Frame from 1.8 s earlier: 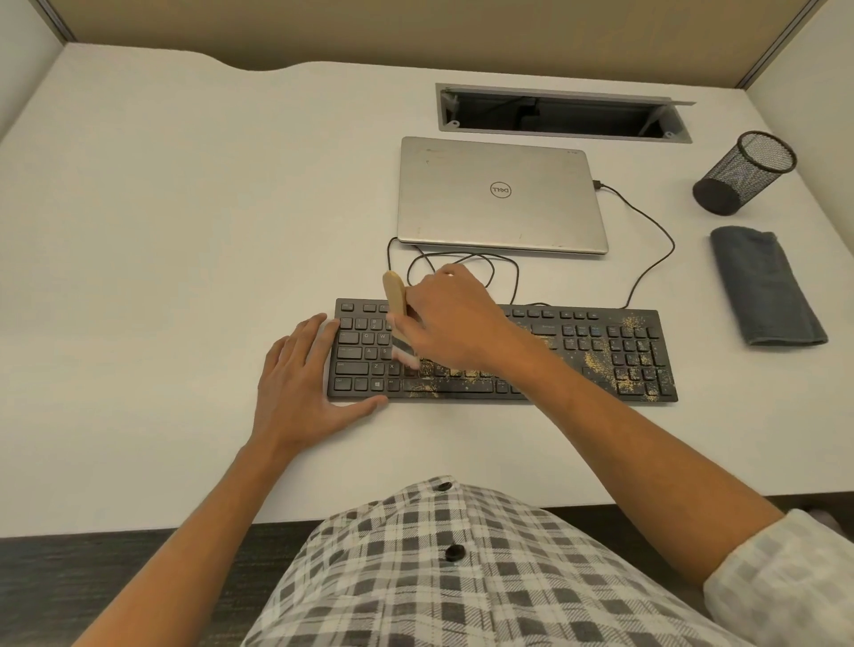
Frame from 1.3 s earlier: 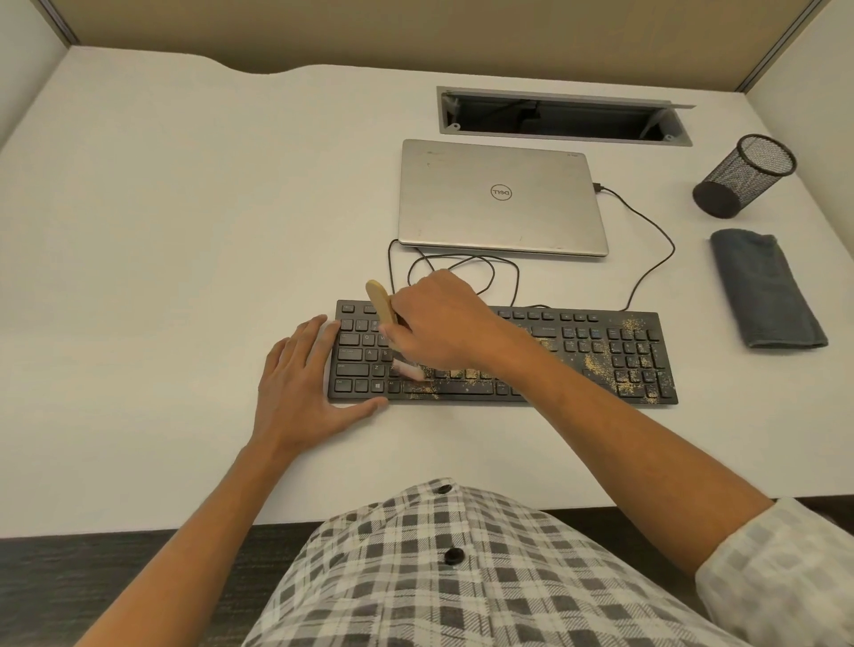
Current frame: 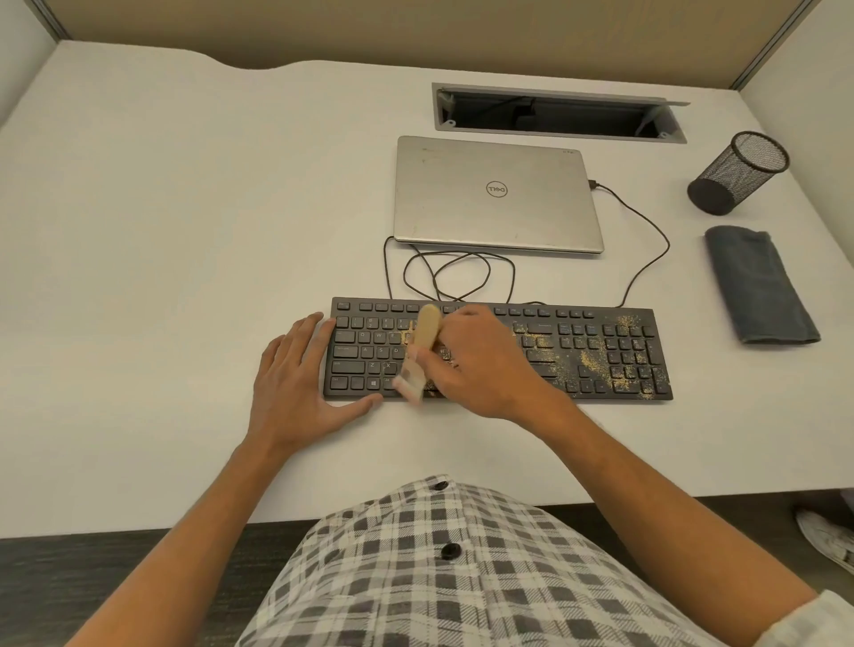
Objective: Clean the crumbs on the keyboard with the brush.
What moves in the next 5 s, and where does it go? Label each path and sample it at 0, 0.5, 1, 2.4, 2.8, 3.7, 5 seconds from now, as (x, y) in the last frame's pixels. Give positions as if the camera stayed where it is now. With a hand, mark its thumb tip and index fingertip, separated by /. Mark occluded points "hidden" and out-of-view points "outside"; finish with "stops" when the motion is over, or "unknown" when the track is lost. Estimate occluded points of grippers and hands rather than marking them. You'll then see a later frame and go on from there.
small wooden-handled brush: (419, 354) (396, 343) (387, 331) (396, 317) (390, 316) (408, 358) (412, 294)
left hand: (375, 391)/(328, 323) (375, 392)/(328, 322) (376, 391)/(329, 322) (331, 367)/(326, 322) (329, 368)/(325, 322) (347, 364)/(329, 320) (414, 394)/(348, 307)
right hand: (409, 341)/(434, 369) (386, 323)/(417, 350) (376, 318)/(413, 344) (384, 297)/(414, 313) (377, 296)/(409, 308) (400, 341)/(418, 365) (397, 284)/(396, 298)

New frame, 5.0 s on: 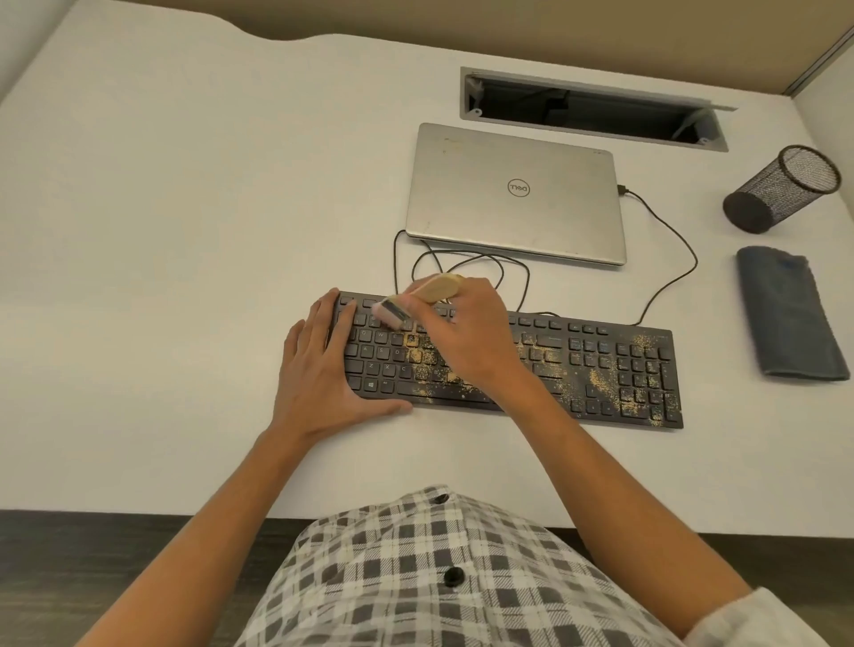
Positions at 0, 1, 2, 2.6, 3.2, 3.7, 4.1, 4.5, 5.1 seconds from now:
small wooden-handled brush: (416, 299) (446, 296) (436, 291) (424, 286) (417, 291) (413, 277) (409, 296) (410, 288) (403, 287)
right hand: (401, 288)/(399, 302) (436, 281)/(436, 302) (428, 275)/(438, 293) (412, 272)/(441, 296) (404, 278)/(440, 291) (401, 268)/(434, 283) (397, 280)/(428, 291) (402, 272)/(432, 288) (388, 283)/(415, 298)

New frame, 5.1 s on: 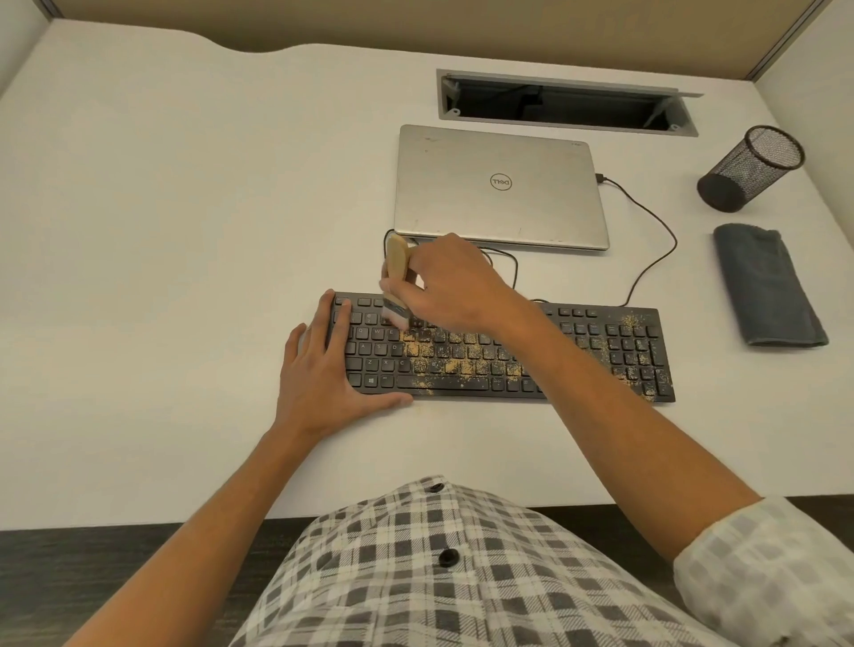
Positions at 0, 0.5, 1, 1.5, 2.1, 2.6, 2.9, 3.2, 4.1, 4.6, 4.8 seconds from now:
small wooden-handled brush: (396, 282) (410, 295) (405, 304) (410, 308) (404, 298) (407, 310) (397, 306) (384, 313) (410, 306) (408, 321) (408, 308)
right hand: (382, 278)/(409, 292) (398, 286)/(428, 297) (392, 293)/(430, 311) (394, 297)/(423, 308) (394, 293)/(431, 309) (389, 297)/(421, 315) (384, 295)/(411, 308) (378, 305)/(408, 310) (399, 299)/(434, 316) stops

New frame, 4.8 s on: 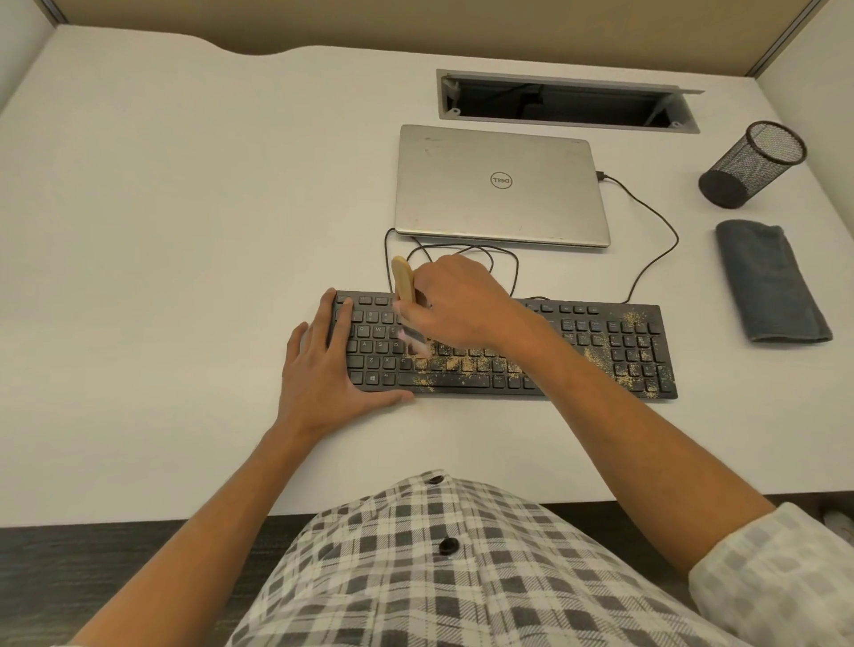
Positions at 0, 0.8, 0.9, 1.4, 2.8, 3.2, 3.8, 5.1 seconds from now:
small wooden-handled brush: (408, 306) (406, 305) (409, 319) (407, 317) (396, 312) (399, 315) (411, 327) (406, 338)
right hand: (396, 301)/(432, 311) (392, 299)/(426, 317) (393, 304)/(427, 319) (390, 303)/(428, 318) (378, 306)/(418, 318) (387, 311)/(425, 327) (393, 319)/(432, 331) (393, 326)/(433, 343)

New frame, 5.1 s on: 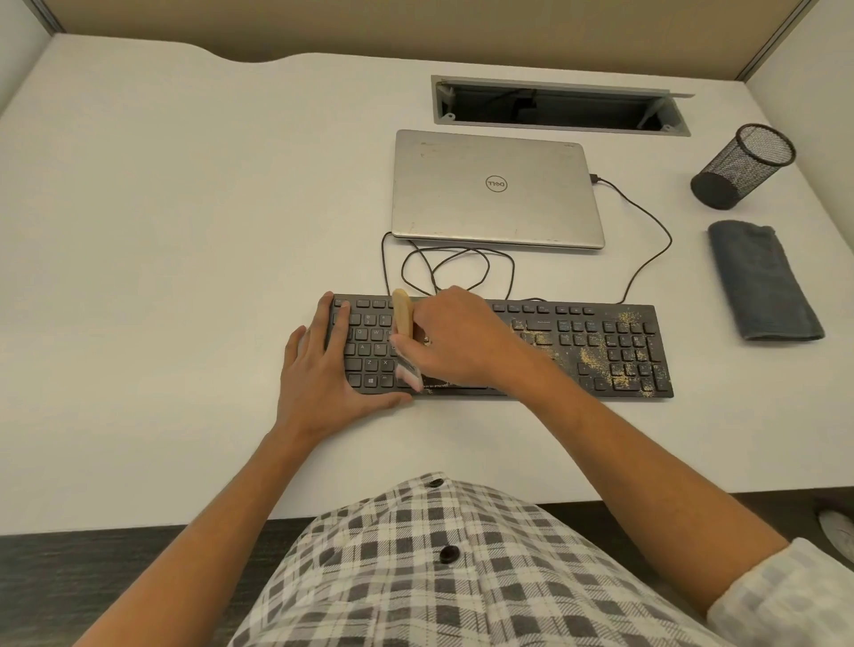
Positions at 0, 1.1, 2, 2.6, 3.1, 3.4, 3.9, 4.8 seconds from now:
small wooden-handled brush: (404, 340) (441, 366) (429, 344) (417, 343) (426, 284) (417, 318) (420, 331) (407, 296)
left hand: (410, 393)/(343, 306) (357, 345)/(342, 305) (350, 341)/(340, 306) (363, 363)/(330, 310) (378, 393)/(327, 317) stops
right hand: (391, 328)/(430, 345) (430, 360)/(423, 365) (422, 330)/(417, 356) (410, 330)/(413, 356) (413, 272)/(411, 289) (411, 308)/(417, 328) (412, 322)/(416, 343) (400, 285)/(396, 302)

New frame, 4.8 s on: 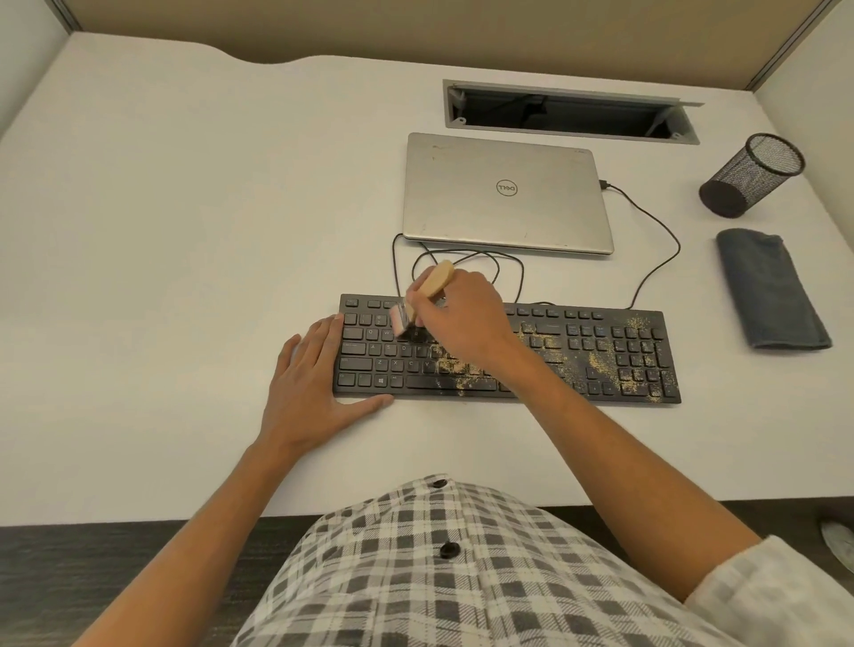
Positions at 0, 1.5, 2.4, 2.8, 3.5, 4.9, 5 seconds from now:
small wooden-handled brush: (420, 297) (413, 303) (392, 311) (385, 349) (373, 275) (382, 286) (378, 292)
right hand: (413, 287)/(408, 303) (404, 298)/(406, 315) (385, 298)/(387, 325) (376, 331)/(388, 362) (367, 266)/(368, 285) (371, 279)/(370, 290) (372, 283)/(369, 292)

